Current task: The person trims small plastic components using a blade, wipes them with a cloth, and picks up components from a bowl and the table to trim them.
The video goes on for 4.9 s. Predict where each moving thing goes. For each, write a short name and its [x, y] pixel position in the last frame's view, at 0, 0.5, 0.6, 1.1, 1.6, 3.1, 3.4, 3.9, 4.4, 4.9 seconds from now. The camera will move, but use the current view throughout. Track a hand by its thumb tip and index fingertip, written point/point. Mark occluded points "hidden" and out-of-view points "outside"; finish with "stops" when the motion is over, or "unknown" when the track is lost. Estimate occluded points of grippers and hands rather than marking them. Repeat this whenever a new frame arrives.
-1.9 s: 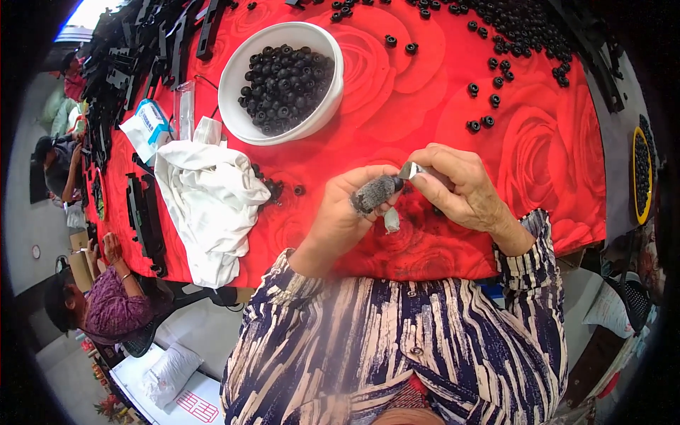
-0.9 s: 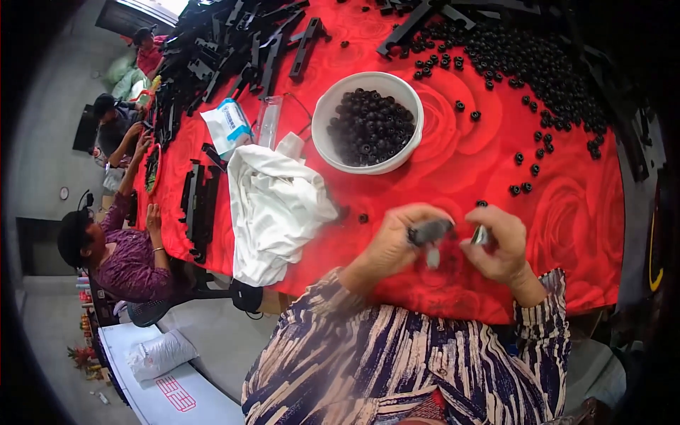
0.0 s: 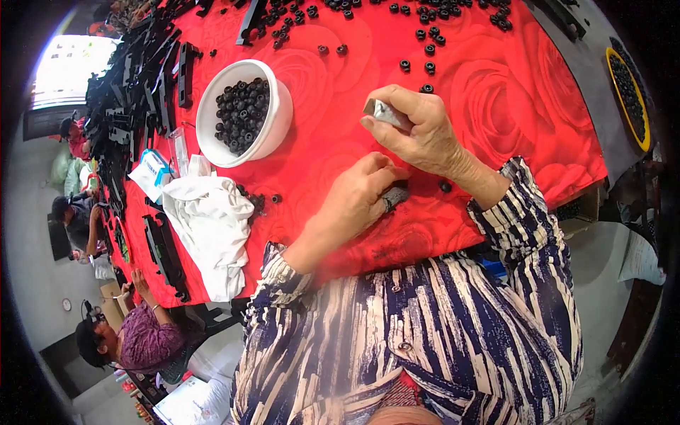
small metal trimming blade: [385, 113] [379, 144] [369, 162] [376, 185] [383, 218] [365, 158] [363, 162] [363, 168] [362, 171] [371, 170]
small black plastic bead: [402, 184] [349, 156] [360, 170] [383, 188] [383, 199] [370, 182] [373, 185] [373, 187] [375, 191] [373, 181]
left hand: [394, 195]/[401, 175] [329, 159]/[341, 145] [334, 162]/[348, 151] [353, 182]/[368, 179] [349, 189]/[369, 185] [331, 185]/[349, 173] [335, 185]/[353, 175] [334, 185]/[353, 173] [340, 182]/[356, 172] [340, 170]/[360, 172]
right hand: [365, 119]/[370, 106] [365, 156]/[356, 139] [362, 172]/[345, 151] [375, 193]/[349, 170] [376, 205]/[349, 178] [372, 166]/[358, 150] [371, 169]/[359, 155] [371, 173]/[360, 162] [372, 176]/[363, 164] [369, 187]/[355, 157]

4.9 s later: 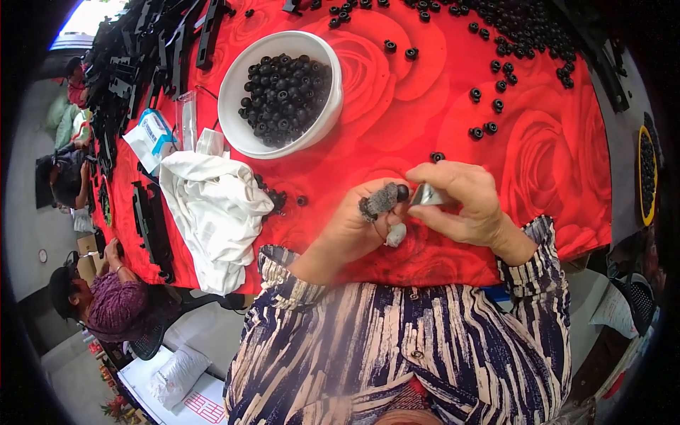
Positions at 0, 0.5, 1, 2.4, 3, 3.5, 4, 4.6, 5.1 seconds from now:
small metal trimming blade: [426, 195] [418, 235] [416, 178] [414, 179] [418, 186] [425, 202] [429, 203] [425, 210] [424, 246]
small black plastic bead: [402, 192] [406, 200] [399, 190] [403, 189] [399, 184] [407, 203] [411, 200] [407, 201] [408, 208]
left hand: [390, 184]/[407, 189] [396, 190]/[413, 202] [384, 191]/[398, 179] [387, 189]/[401, 180] [383, 185]/[396, 176] [399, 203]/[410, 206] [399, 198]/[410, 205] [393, 199]/[406, 198] [395, 206]/[412, 204]
right hand: [418, 209]/[415, 179] [424, 214]/[412, 192] [424, 185]/[417, 168] [422, 186]/[416, 169] [420, 202]/[418, 182] [416, 219]/[411, 194] stops

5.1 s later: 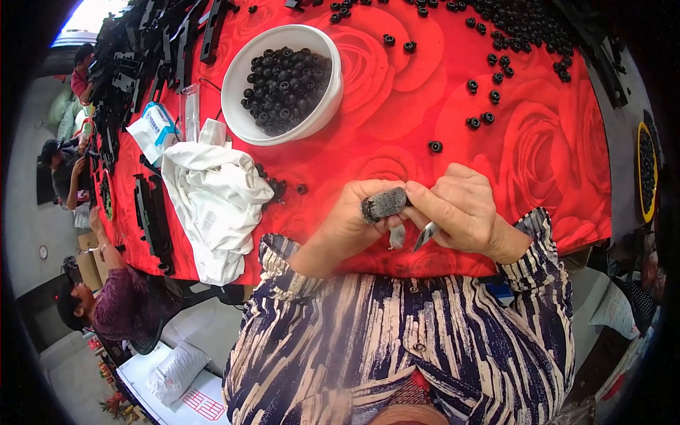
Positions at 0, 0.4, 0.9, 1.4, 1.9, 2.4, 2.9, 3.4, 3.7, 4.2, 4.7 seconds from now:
small metal trimming blade: [424, 236] [432, 233] [414, 170] [413, 175] [414, 178] [416, 197] [450, 191] [472, 105] [461, 104] [450, 124] [438, 188]
small black plastic bead: [408, 198] [407, 188] [400, 185] [402, 188] [405, 190] [403, 189] [367, 162] hidden hidden hidden hidden
small black plastic bead: hidden hidden hidden hidden hidden hidden hidden [478, 206] [476, 210] [423, 167] [413, 183]
left hand: [395, 195]/[412, 194] [388, 186]/[411, 190] [385, 186]/[404, 178] [382, 185]/[404, 179] [385, 190]/[404, 184] [397, 188]/[407, 197] [354, 169]/[366, 156] [378, 142]/[377, 124] [460, 209]/[472, 197] [415, 176]/[422, 162] [396, 173]/[410, 169]
right hand: [415, 213]/[412, 185] [417, 204]/[417, 186] [421, 178]/[418, 168] [421, 184]/[418, 174] [422, 187]/[421, 176] [413, 201]/[412, 172] [430, 173]/[438, 170] [452, 101]/[459, 94] [449, 104]/[457, 95] [433, 126]/[435, 114] [428, 194]/[412, 169]

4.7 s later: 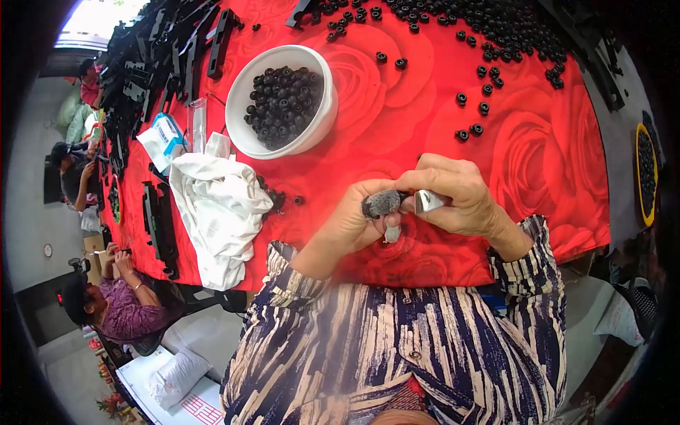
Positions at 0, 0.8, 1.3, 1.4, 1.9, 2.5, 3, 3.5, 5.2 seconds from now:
small metal trimming blade: [427, 202] [433, 226] [432, 226] [432, 225] [416, 180] [414, 185] [411, 190] [415, 194] [429, 191]
left hand: [388, 188]/[402, 184] [397, 203]/[411, 208] [394, 206]/[407, 193] [391, 204]/[404, 190] [393, 202]/[406, 193] [389, 203]/[405, 192] [389, 206]/[404, 195] [389, 212]/[405, 196] [400, 206]/[401, 181]
right hand: [418, 207]/[400, 184] [411, 220]/[404, 196] [409, 210]/[410, 194] [409, 210]/[410, 193] [420, 188]/[413, 170] [418, 193]/[413, 180] [419, 196]/[413, 185] [420, 202]/[417, 192] [407, 205]/[411, 187]

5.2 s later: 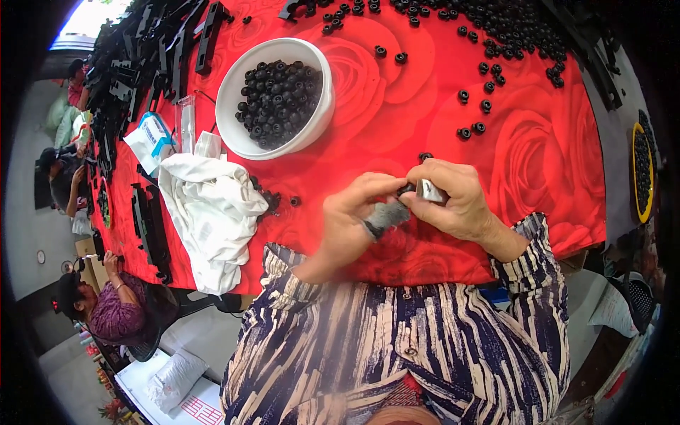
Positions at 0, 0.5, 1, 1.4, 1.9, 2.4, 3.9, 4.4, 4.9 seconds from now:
small metal trimming blade: [429, 191] [423, 233] [419, 237] [420, 184] [407, 186] [407, 191] [429, 167] [430, 181] [444, 198]
small black plastic bead: [406, 191] [408, 221] [399, 200] [389, 193] [395, 200] [396, 199] hidden hidden hidden
small black plastic bead: [425, 157] [425, 157] [425, 157] [425, 157] [425, 157] [425, 157] [425, 157] [411, 191] [414, 205]
left hand: [399, 206]/[400, 181] [394, 216]/[407, 221] [386, 203]/[400, 190] [374, 194]/[390, 181] [373, 201]/[392, 185] [375, 201]/[394, 187] [382, 171]/[388, 156] [395, 180]/[407, 185] [391, 192]/[408, 199]
right hand: [407, 205]/[411, 187] [417, 235]/[401, 211] [408, 214]/[403, 193] [420, 201]/[413, 174] [416, 196]/[406, 177] [416, 200]/[409, 187] [421, 176]/[419, 157] [412, 199]/[409, 176] [416, 213]/[412, 197]

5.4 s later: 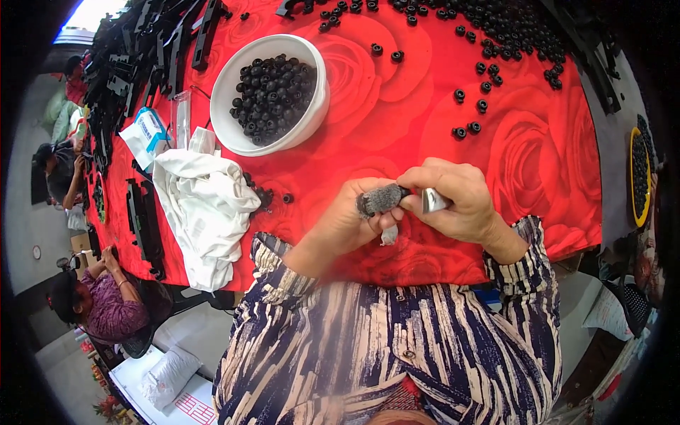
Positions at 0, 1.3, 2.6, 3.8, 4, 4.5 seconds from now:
small metal trimming blade: [433, 200] [419, 171] [406, 176] [412, 215] [411, 220] [409, 166]
small black plastic bead: [405, 192] [388, 176] [393, 179] stops
left hand: [385, 187]/[402, 191] [373, 188]/[390, 173] [376, 186]/[396, 176] [388, 183]/[403, 186] [385, 179]/[399, 182] [378, 179]/[398, 177]
right hand: [411, 209]/[404, 182] [419, 187]/[414, 166] [415, 183]/[409, 167] [407, 201]/[405, 174] [409, 199]/[406, 176] [417, 176]/[412, 159]

